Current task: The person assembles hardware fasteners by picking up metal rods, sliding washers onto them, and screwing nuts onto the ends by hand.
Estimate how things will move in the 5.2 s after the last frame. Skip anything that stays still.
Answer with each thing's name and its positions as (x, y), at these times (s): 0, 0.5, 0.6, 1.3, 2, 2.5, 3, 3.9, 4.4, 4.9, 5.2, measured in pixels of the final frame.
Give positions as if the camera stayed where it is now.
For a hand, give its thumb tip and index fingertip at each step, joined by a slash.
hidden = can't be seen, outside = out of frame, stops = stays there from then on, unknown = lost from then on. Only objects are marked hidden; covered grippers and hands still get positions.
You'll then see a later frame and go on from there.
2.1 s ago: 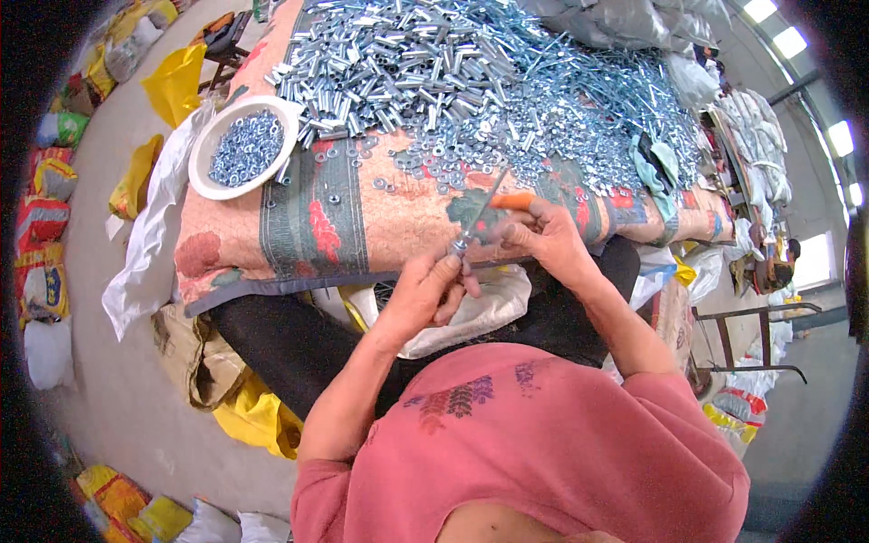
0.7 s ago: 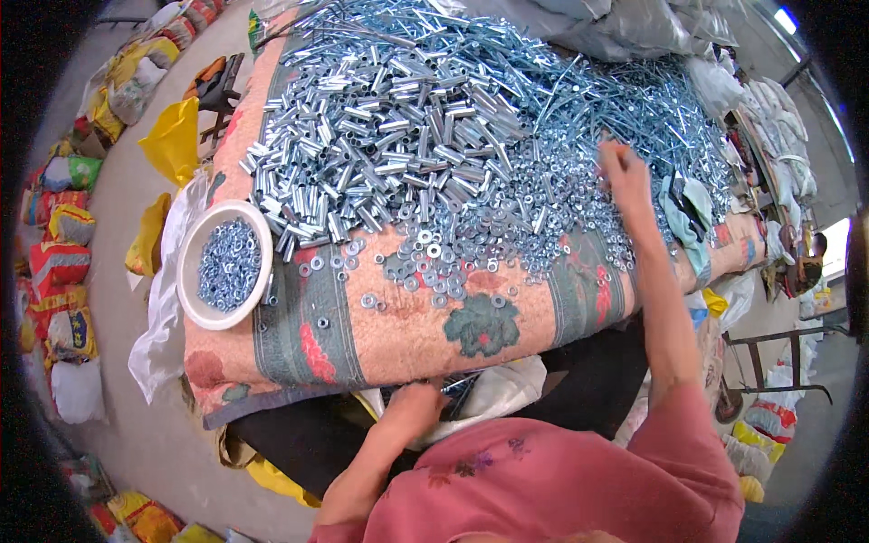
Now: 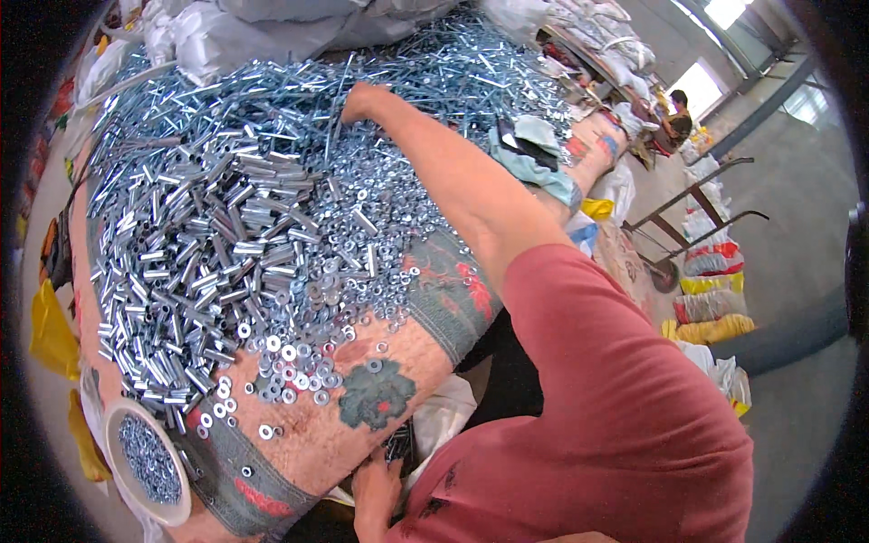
bunch of long steel bolts: hidden hidden hidden hidden (397, 137) (432, 161) (433, 188) (413, 240) (366, 333) (368, 324) (389, 296)
left hand: (398, 462)/(382, 457) (398, 457)/(382, 437) (401, 457)/(383, 437) (401, 456)/(385, 440) (370, 390)/(376, 383) (419, 379)/(424, 377) (428, 381)/(434, 379) (391, 363)/(383, 353) (320, 376)/(318, 360) (357, 378)/(357, 377) (232, 352)/(219, 342)
right hand: (346, 124)/(355, 106) (364, 109)/(388, 88) (356, 114)/(375, 99) (401, 102)/(414, 91) (375, 96)/(371, 69) (399, 169)/(410, 140) (410, 194)/(417, 163) (397, 248)/(394, 236) (385, 331)/(366, 321) (352, 303)/(346, 323) (382, 266)/(364, 298)

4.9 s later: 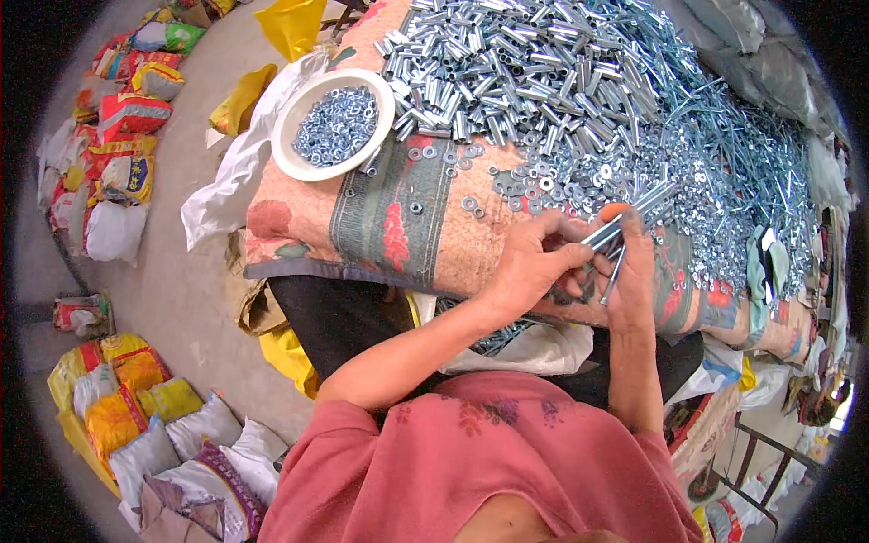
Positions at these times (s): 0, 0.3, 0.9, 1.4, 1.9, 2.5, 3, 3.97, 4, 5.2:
bunch of long steel bolts: (622, 227) (649, 228) (594, 225) (574, 243) (615, 183) (608, 207) (573, 216) (606, 196) (604, 197) (573, 205)
left hand: (582, 245)/(577, 245) (501, 142)/(500, 128) (528, 205)/(541, 189) (530, 236)/(530, 236) (571, 224)/(571, 236) (470, 137)/(455, 131) (494, 200)/(497, 190) (516, 160)/(507, 162) (510, 158)/(497, 156) (546, 189)/(541, 176)
right hand: (623, 205)/(603, 212) (664, 207)/(634, 211) (580, 255)/(573, 232) (569, 273)/(559, 246) (596, 170)/(582, 173) (593, 197)/(584, 181) (561, 233)/(551, 217) (601, 174)/(587, 164) (598, 177)/(584, 167) (565, 198)/(557, 161)

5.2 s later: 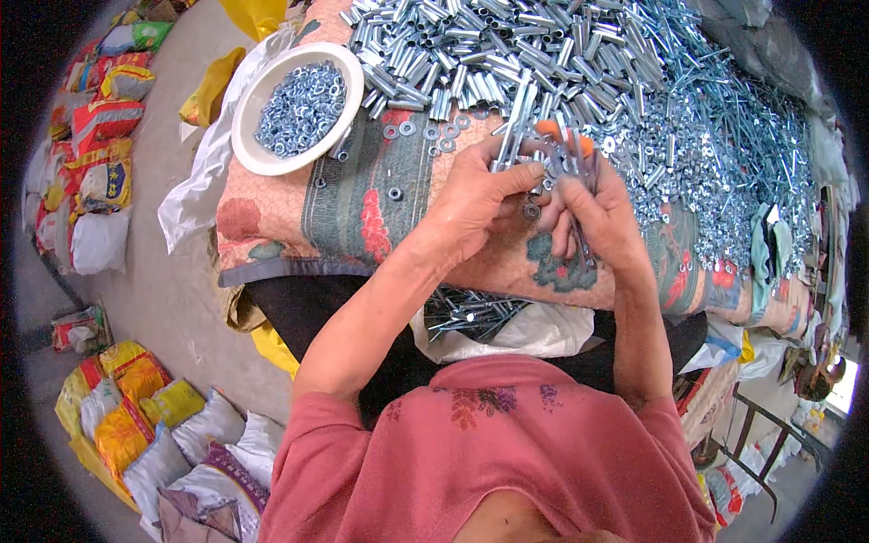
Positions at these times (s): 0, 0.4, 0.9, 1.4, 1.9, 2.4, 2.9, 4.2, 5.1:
bunch of long steel bolts: (573, 183) (617, 145) (652, 171) (543, 199) (600, 169) (569, 186) (575, 185) (487, 147) (540, 67)
left hand: (543, 166)/(536, 150) (541, 178)/(530, 170) (528, 178)/(522, 174) (501, 136)/(501, 143) (506, 116)/(493, 118) (524, 134)/(520, 140) (540, 159)/(536, 158) (528, 179)/(531, 178) (556, 107)/(537, 111)
right hand: (565, 176)/(554, 132) (616, 128)/(616, 96) (657, 140)/(670, 129) (532, 203)/(537, 184) (597, 159)/(588, 148) (560, 195)/(556, 181) (565, 197)/(559, 176) (561, 191)/(549, 191) (631, 150)/(618, 140)

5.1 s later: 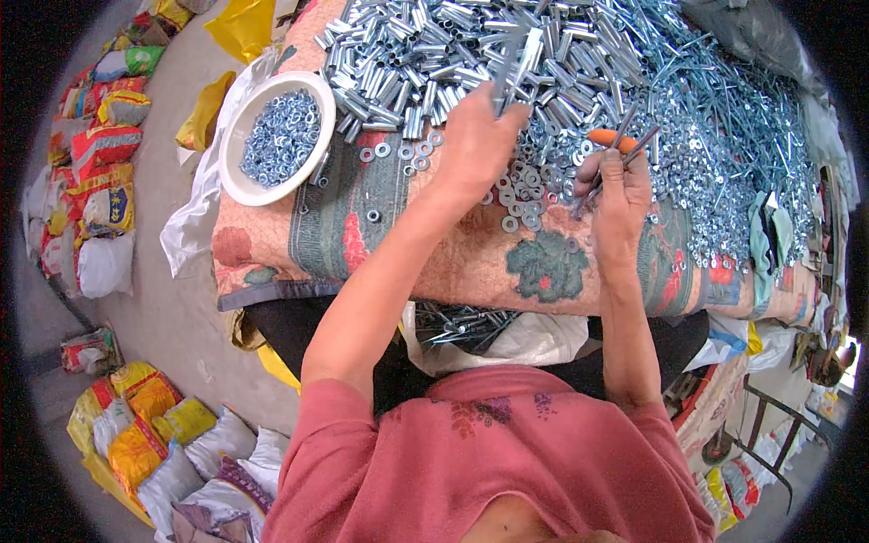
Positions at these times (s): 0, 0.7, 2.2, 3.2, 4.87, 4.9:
bunch of long steel bolts: (511, 75) (494, 124) (514, 184) (512, 90) (446, 235) (443, 235)
short metal sleeve: hidden (517, 165) (554, 228) hidden hidden hidden
left hand: (529, 114)/(512, 120) (512, 163)/(523, 157) (542, 186)/(543, 194) (495, 130)/(482, 123) (483, 264)/(481, 258) (478, 261)/(477, 255)
right hand: (610, 151)/(596, 142) (575, 198)/(565, 160) (644, 192)/(611, 174) (635, 215)/(603, 210) (512, 287)/(505, 261) (513, 287)/(506, 257)

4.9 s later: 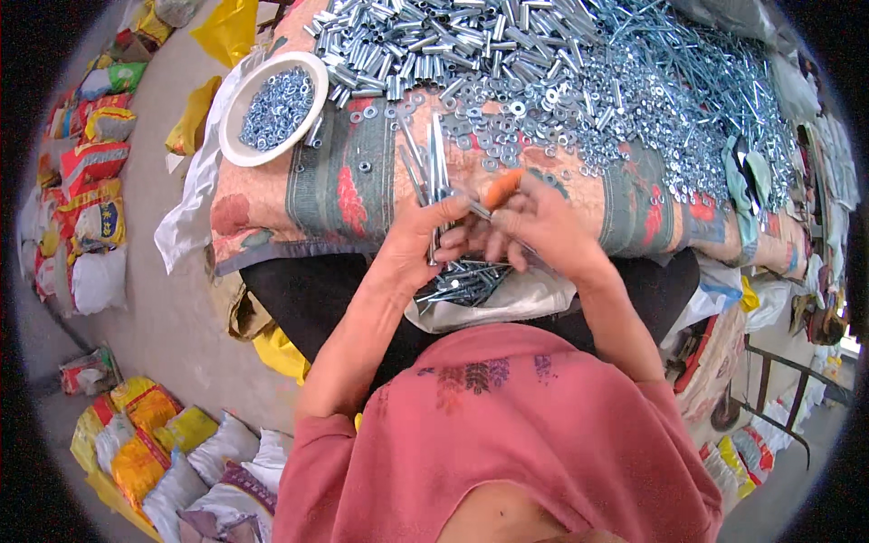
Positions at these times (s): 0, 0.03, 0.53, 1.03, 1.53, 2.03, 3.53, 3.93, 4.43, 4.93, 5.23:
bunch of long steel bolts: (430, 179) (428, 179) (465, 174) (453, 180) (465, 187) (486, 199) (515, 218) (506, 196) (517, 211) (521, 217) (519, 202)
long bolt with sleeve: hidden hidden hidden hidden hidden hidden (555, 226) (549, 196) (560, 212) (553, 223) (555, 207)
flat steel washer: hidden hidden hidden hidden hidden hidden (576, 198) (532, 220) (535, 239) (527, 245) (531, 231)
small steel nut: hidden hidden hidden hidden hidden hidden hidden hidden (598, 182) (584, 195) (544, 219)
left hand: (467, 202)/(465, 200) (462, 199)/(461, 197) (488, 173)/(497, 171) (487, 191)/(495, 178) (487, 216)/(497, 197) (502, 236)/(504, 233) (530, 258)/(530, 253) (529, 238)/(525, 232) (528, 250)/(526, 246) (521, 255)/(519, 255) (526, 244)/(522, 245)
right hand: (497, 224)/(488, 203) (497, 221)/(488, 199) (488, 192)/(495, 151) (547, 189)/(549, 162) (556, 184)/(559, 170) (550, 186)/(548, 171) (587, 188)/(576, 178) (617, 178)/(620, 158) (605, 186)/(603, 176) (590, 197)/(583, 185) (554, 213)/(547, 200)

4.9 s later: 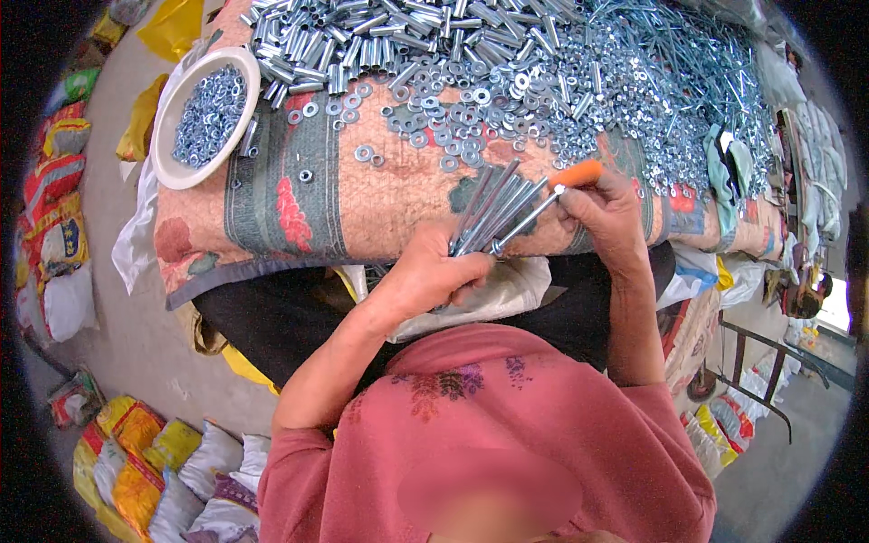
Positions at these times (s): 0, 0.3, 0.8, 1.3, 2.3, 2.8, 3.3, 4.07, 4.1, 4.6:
bunch of long steel bolts: (487, 217) (486, 202) (444, 191) (440, 186) (464, 204) (437, 211) (428, 187) stops
long bolt with sleeve: (524, 224) (527, 206) (530, 196) (533, 190) (521, 195) hidden hidden hidden hidden hidden
flat steel washer: (496, 248) (499, 235) (506, 210) (521, 197) hidden hidden hidden hidden hidden hidden
small steel nut: (559, 190) (514, 220) (520, 201) (527, 194) hidden hidden hidden hidden hidden hidden
left hand: (489, 262)/(487, 259) (495, 251)/(490, 250) (477, 228)/(475, 233) (470, 228)/(466, 231) (472, 231)/(467, 216) (464, 223)/(477, 200) (446, 228)/(456, 223) (440, 222)/(446, 225) (442, 223)/(447, 226) (447, 223)/(457, 226)
right hand: (566, 193)/(558, 179) (526, 213)/(517, 198) (525, 198)/(520, 176) (549, 177)/(537, 153) (511, 205)/(506, 200) (521, 169)/(496, 138) (529, 184)/(511, 158) (518, 176)/(517, 160) (521, 174)/(519, 159) (524, 153)/(516, 140)

